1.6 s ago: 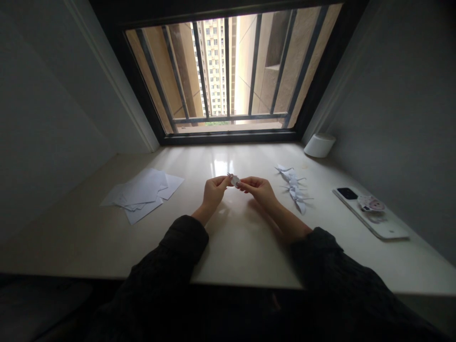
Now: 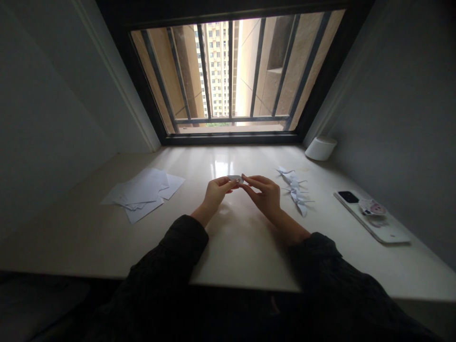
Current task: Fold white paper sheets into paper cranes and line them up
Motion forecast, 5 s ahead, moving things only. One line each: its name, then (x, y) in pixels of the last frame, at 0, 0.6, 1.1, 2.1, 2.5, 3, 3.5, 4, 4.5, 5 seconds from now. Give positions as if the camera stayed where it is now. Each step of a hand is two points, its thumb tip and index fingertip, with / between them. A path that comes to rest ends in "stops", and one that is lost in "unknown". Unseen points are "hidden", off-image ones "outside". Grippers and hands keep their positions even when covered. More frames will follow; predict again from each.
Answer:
left hand: (239, 180)/(239, 180) (239, 182)/(239, 183) (239, 182)/(240, 181) (237, 178)/(241, 176) (234, 177)/(239, 179) (236, 178)/(241, 177) (235, 176)/(240, 178) (242, 183)/(242, 178) (237, 179)/(238, 179) (246, 191)/(242, 175)

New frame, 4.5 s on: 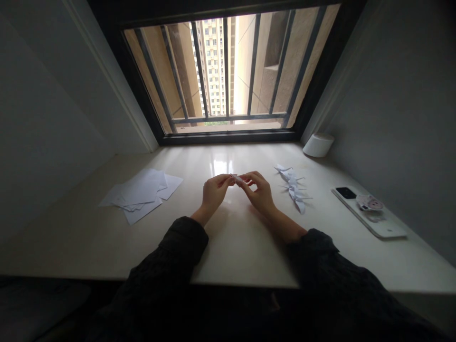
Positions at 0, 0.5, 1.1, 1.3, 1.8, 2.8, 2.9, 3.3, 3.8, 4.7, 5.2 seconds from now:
left hand: (235, 178)/(236, 177) (244, 190)/(240, 173) (236, 181)/(236, 176) (236, 181)/(237, 178) (234, 181)/(235, 177) (236, 180)/(233, 172) (236, 180)/(234, 173) (237, 182)/(234, 177) (232, 178)/(231, 172) (244, 189)/(242, 193) (240, 185)/(241, 185)
right hand: (238, 182)/(238, 180) (244, 177)/(243, 179) (240, 181)/(243, 178) (240, 182)/(244, 174) (239, 183)/(239, 177) (240, 182)/(240, 178) (240, 182)/(241, 178) (241, 183)/(242, 177) (235, 191)/(236, 180) (241, 181)/(241, 182) (244, 177)/(243, 174)

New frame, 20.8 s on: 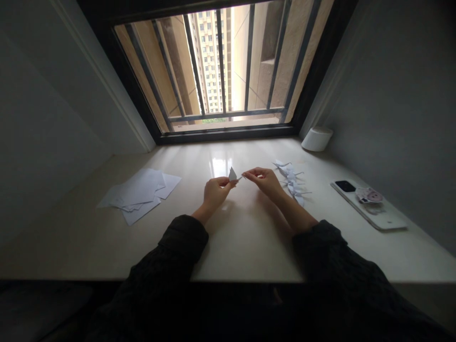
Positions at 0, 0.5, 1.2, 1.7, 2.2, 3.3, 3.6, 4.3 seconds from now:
left hand: (237, 181)/(236, 185) (238, 181)/(237, 186) (237, 180)/(236, 185) (240, 184)/(239, 187) (234, 176)/(234, 172) (230, 174)/(230, 172) (234, 176)/(234, 178) (231, 174)/(231, 173)
right hand: (243, 174)/(243, 176) (243, 175)/(242, 180) (246, 169)/(244, 171) (237, 181)/(237, 182) stops

